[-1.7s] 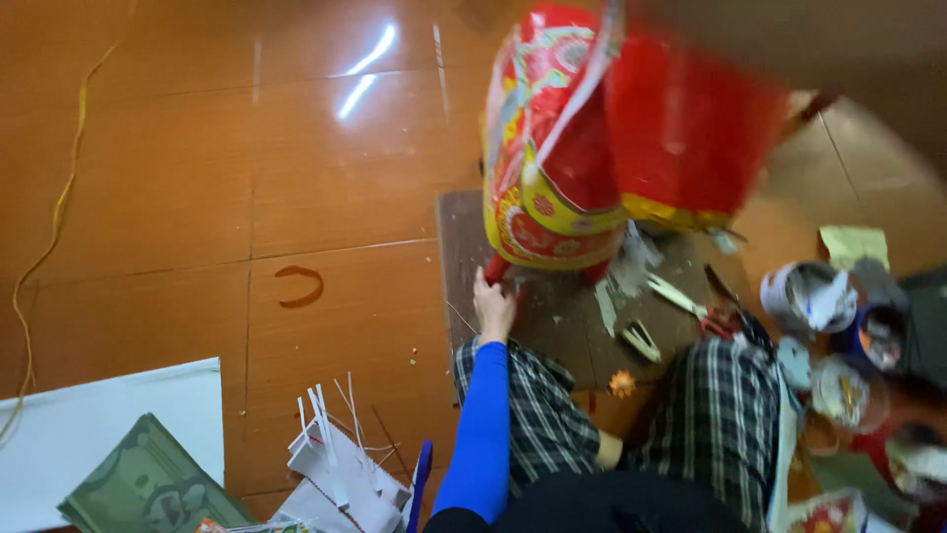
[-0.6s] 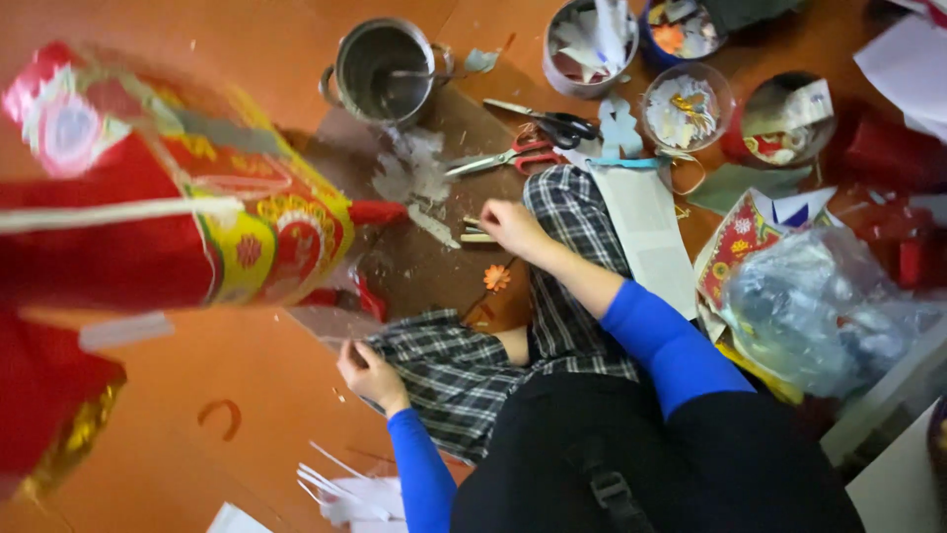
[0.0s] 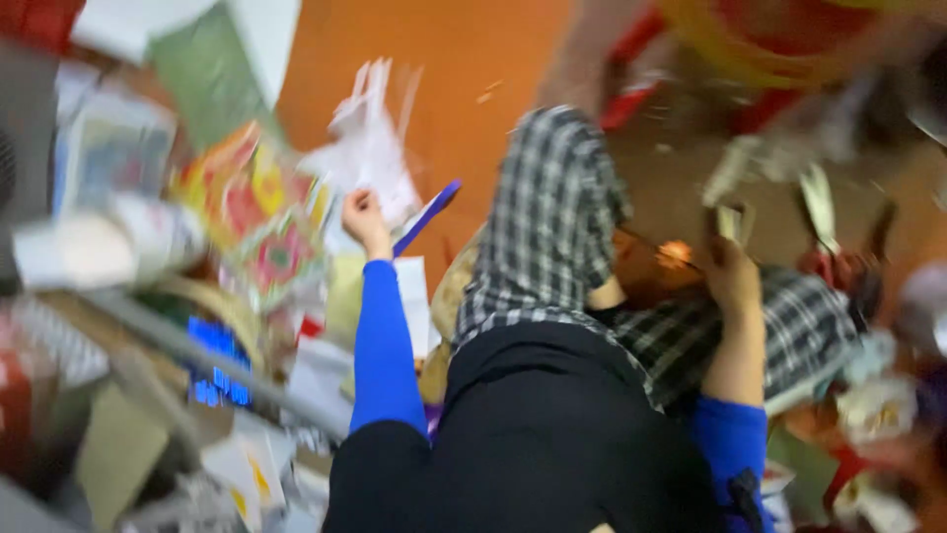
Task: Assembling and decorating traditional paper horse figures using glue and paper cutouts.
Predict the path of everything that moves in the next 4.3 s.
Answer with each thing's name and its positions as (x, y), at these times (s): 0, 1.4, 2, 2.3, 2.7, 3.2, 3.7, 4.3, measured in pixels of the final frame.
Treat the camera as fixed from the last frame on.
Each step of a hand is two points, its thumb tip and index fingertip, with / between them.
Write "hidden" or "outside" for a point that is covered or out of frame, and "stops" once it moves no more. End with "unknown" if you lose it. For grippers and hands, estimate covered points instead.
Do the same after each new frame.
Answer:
blue serrated paper strip: (425, 219) (611, 208) outside outside outside outside outside outside
left hand: (374, 189)/(365, 184) (557, 204)/(543, 197) (585, 113)/(594, 98) outside outside outside outside outside
right hand: (698, 252)/(713, 242) (660, 228)/(656, 208) outside outside outside outside outside outside

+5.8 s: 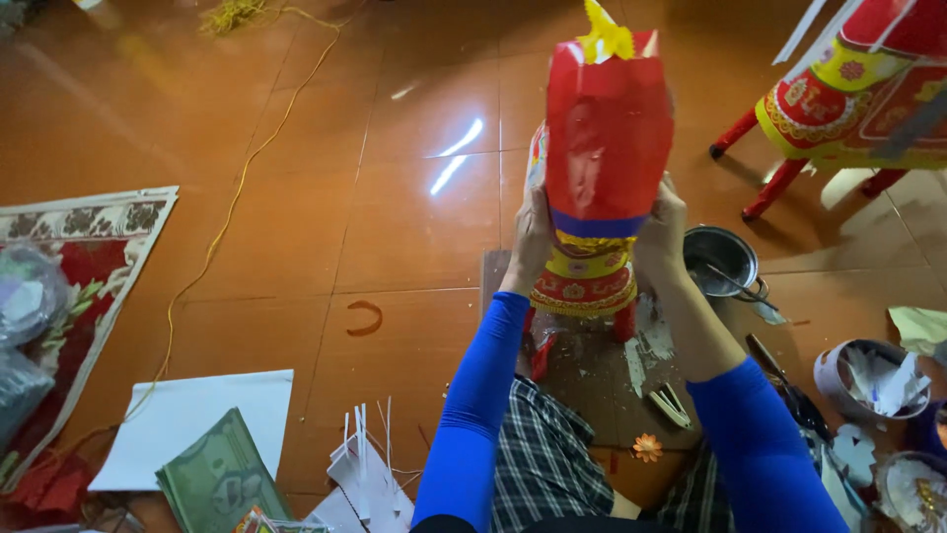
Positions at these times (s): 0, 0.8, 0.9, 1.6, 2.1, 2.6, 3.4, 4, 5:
blue serrated paper strip: (598, 227) (552, 253) stops
white fringed paper tassel: (360, 438) (360, 438) (360, 438) (360, 438) (360, 438) (286, 478) (289, 494) (354, 484) (340, 423)
white fringed paper tassel: hidden hidden hidden hidden hidden hidden hidden (429, 462) (622, 366)
left hand: (535, 181)/(561, 176) (521, 257)/(531, 239) (553, 269)/(560, 250) (571, 257)/(585, 240) (368, 421)/(362, 422) (313, 514)/(310, 506) outside (420, 455)/(410, 450) (369, 480)/(370, 479)
right hand: (627, 181)/(618, 176) (642, 244)/(633, 220) (646, 259)/(639, 241) (683, 369)/(669, 357) (515, 487)/(513, 484) (500, 478)/(492, 478) (493, 480)/(485, 478) (417, 480)/(405, 471) (626, 377)/(625, 362)

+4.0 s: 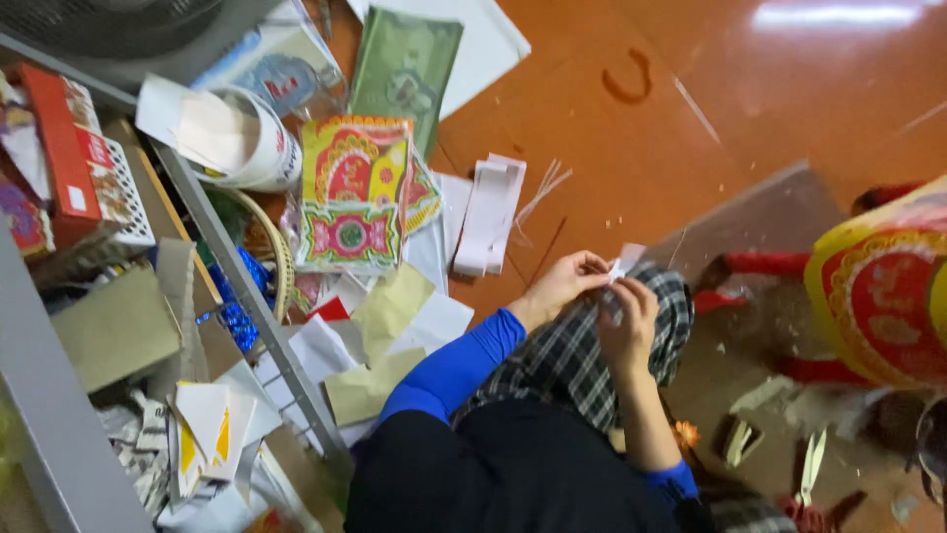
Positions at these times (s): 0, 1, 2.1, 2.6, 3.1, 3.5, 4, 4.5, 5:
white fringed paper tassel: (624, 266) (592, 191) hidden (858, 432) (835, 433) (822, 421) outside outside (941, 417)
white fringed paper tassel: (616, 293) (836, 457) (917, 450) (898, 448) (907, 460) (895, 433) outside outside (888, 345)
left hand: (608, 277)/(603, 264) (546, 236)/(548, 237) (686, 322)/(694, 313) (840, 431)/(874, 410) (846, 433)/(876, 418) (848, 421)/(881, 405) outside outside outside
right hand: (603, 295)/(609, 283) (837, 466)/(856, 459) outside outside (918, 476)/(914, 477) (894, 450)/(887, 457) outside outside outside

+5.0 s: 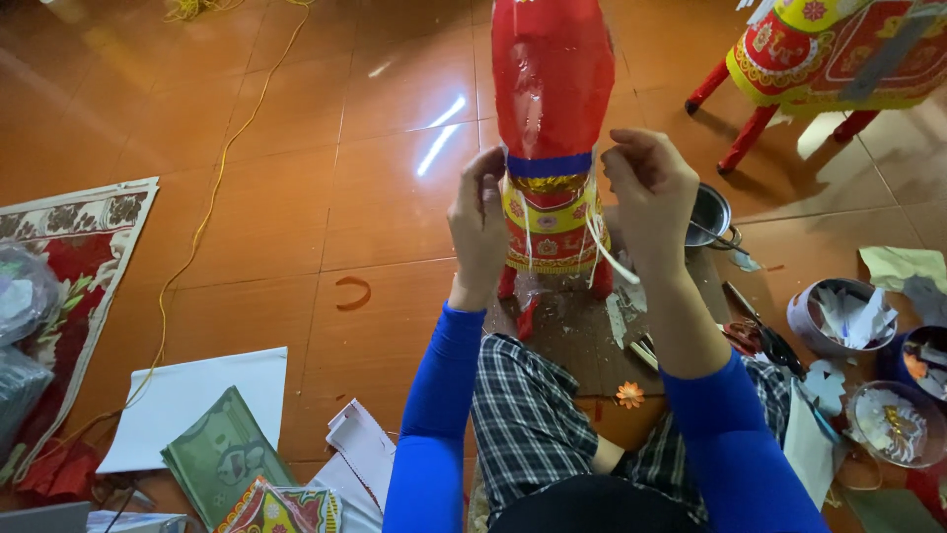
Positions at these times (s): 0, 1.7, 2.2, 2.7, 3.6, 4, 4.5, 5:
red-handled scissors: (735, 333) (735, 333) (735, 333) (699, 362) (718, 364) stops
left hand: (488, 179)/(498, 149) (524, 392)/(528, 387) (521, 397)/(524, 394) (521, 403)/(526, 400) (516, 394)/(513, 388) stops
right hand: (611, 155)/(617, 134) outside (792, 453)/(794, 446) (649, 341)/(645, 338) outside/(893, 519) (868, 480)/(876, 458) (866, 440)/(865, 441) (866, 440)/(871, 442)

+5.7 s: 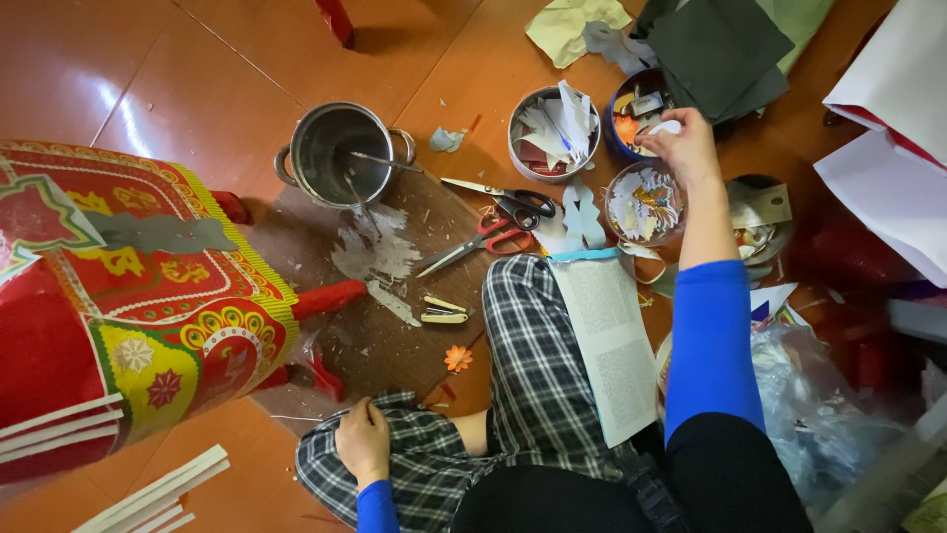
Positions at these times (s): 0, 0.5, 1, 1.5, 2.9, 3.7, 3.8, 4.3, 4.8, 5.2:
paper eye cutout: hidden hidden (375, 374) (364, 352) (278, 446) outside outside outside outside hidden
paper eye cutout: (661, 129) (514, 276) (364, 410) (433, 276) (337, 403) outside outside outside outside outside
left hand: (369, 407)/(366, 401) (432, 359)/(433, 349) (385, 373)/(376, 365) (370, 356)/(353, 345) (278, 453)/(270, 442) outside outside outside outside outside
right hand: (652, 140)/(661, 118) (513, 268)/(512, 264) (390, 381)/(378, 369) (452, 264)/(457, 254) (362, 371)/(352, 375) outside outside outside outside (3, 312)/outside

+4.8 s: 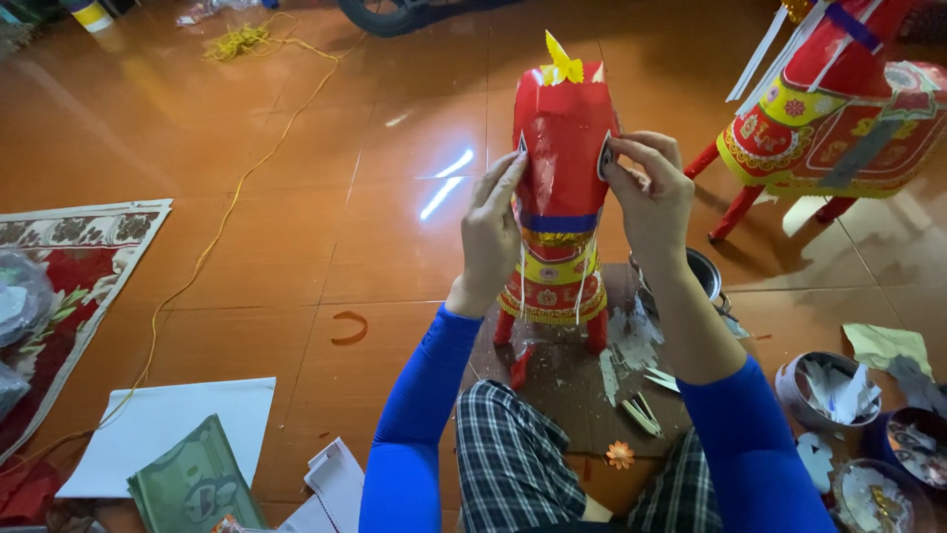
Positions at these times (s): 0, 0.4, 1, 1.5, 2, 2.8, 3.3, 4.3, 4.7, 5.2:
white jagged paper cutout: hidden hidden hidden (822, 406) (803, 391) (815, 410) (811, 403) (619, 349) (575, 294) (556, 149)
left hand: (505, 185)/(528, 154) (472, 186)/(473, 165) (507, 393)/(508, 389) (505, 392)/(499, 391) (506, 394)/(500, 395) (512, 387)/(510, 388) (509, 385)/(506, 387) (596, 366)/(605, 355) (561, 313)/(551, 309) (544, 165)/(537, 117)
right hand: (603, 164)/(611, 139) (674, 197)/(674, 186) (682, 423)/(682, 418) (835, 411)/(836, 410) (816, 385)/(818, 392) (844, 399)/(847, 411) (835, 402)/(837, 411) (631, 361)/(627, 336) (584, 308)/(587, 296) (576, 161)/(571, 123)

